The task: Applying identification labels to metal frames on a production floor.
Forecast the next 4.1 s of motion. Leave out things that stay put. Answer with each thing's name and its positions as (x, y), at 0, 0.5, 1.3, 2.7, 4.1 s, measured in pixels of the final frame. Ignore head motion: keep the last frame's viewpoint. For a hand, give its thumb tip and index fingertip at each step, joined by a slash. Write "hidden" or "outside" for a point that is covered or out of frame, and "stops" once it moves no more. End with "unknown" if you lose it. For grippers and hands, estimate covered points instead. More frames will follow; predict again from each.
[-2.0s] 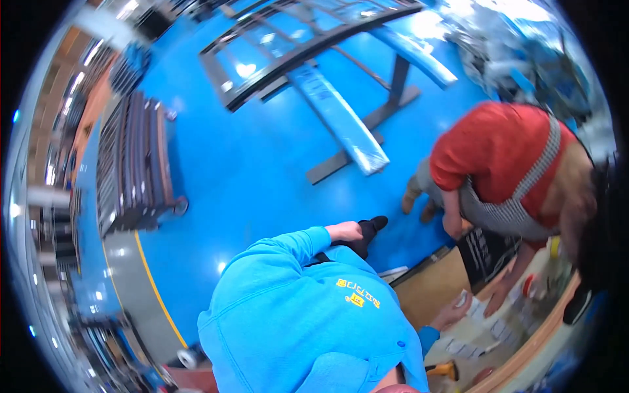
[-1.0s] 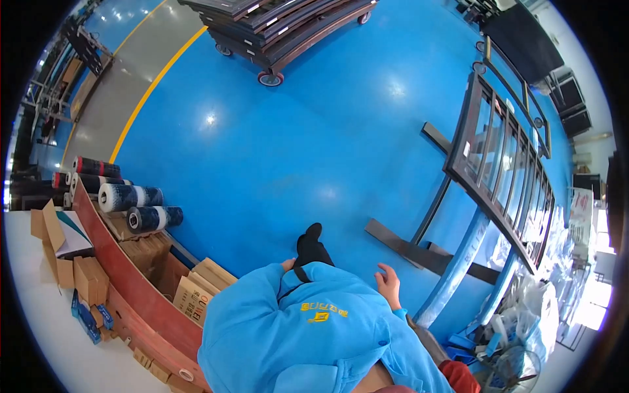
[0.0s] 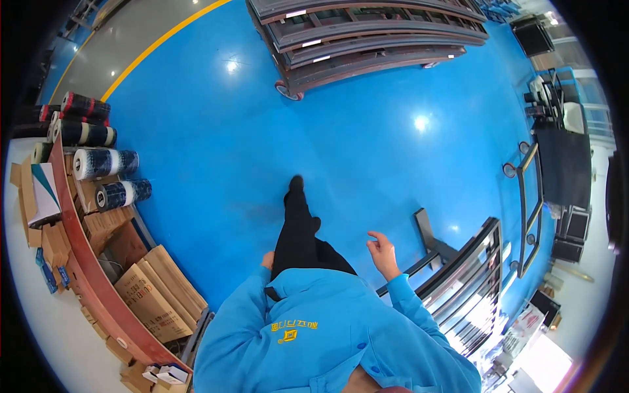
left hand: (275, 250)/(278, 255) (277, 216)/(282, 223) (386, 200)/(391, 202) (421, 160)/(408, 177) (426, 160)/(416, 178)
right hand: (370, 243)/(370, 235) (361, 131)/(356, 123) (328, 19)/(314, 5) (316, 13)/outside (312, 11)/outside

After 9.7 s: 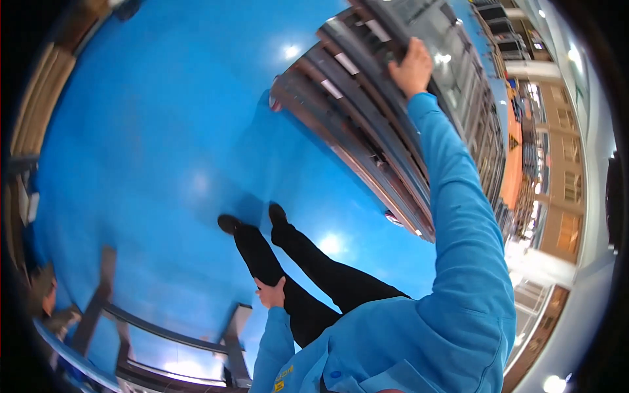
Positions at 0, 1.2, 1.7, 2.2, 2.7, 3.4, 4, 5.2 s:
left hand: (281, 279)/(254, 279) (364, 207)/(359, 211) (459, 202)/(465, 193) (468, 199)/(474, 193) (479, 225)/(484, 215) (464, 227)/(479, 217) stops
right hand: (394, 60)/(414, 40) (367, 282)/(362, 282) (370, 296)/(365, 294) (409, 297)/(405, 294) (418, 289)/(413, 289) (425, 296)/(420, 294) (438, 281)/(435, 277) (437, 284)/(438, 275)

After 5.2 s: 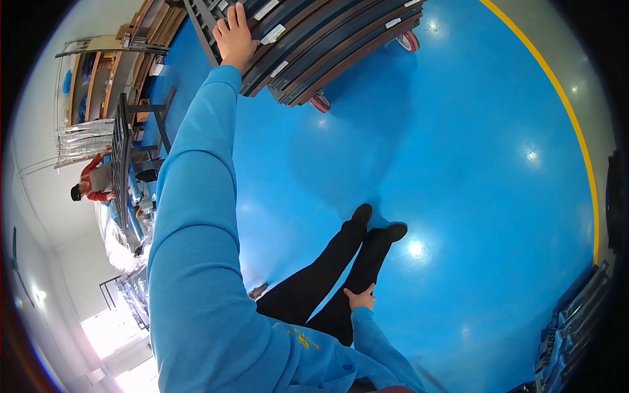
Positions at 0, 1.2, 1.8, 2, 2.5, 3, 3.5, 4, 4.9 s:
left hand: (255, 38)/(240, 5) (259, 37)/(239, 5) (259, 38)/(241, 4) (256, 36)/(238, 4) (257, 37)/(239, 4) (257, 38)/(248, 4) (261, 63)/(256, 36) (274, 103)/(275, 86) (275, 99)/(274, 88)

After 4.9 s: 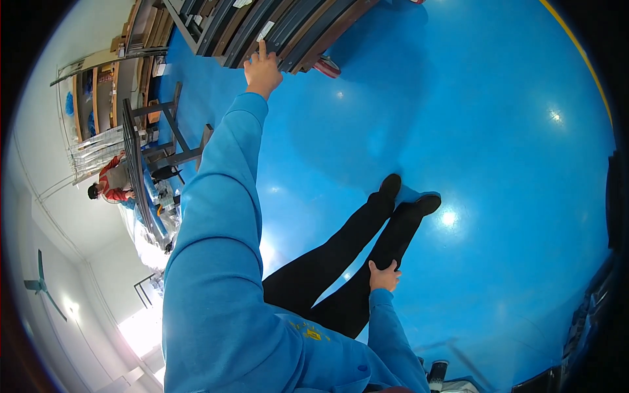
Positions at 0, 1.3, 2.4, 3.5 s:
left hand: (271, 68)/(269, 57) (276, 72)/(276, 62) (304, 248)/(298, 258) (310, 252)/(307, 256)
right hand: (373, 263)/(395, 262) (373, 263)/(393, 262) (380, 259)/(391, 257) (391, 257)/(401, 254)

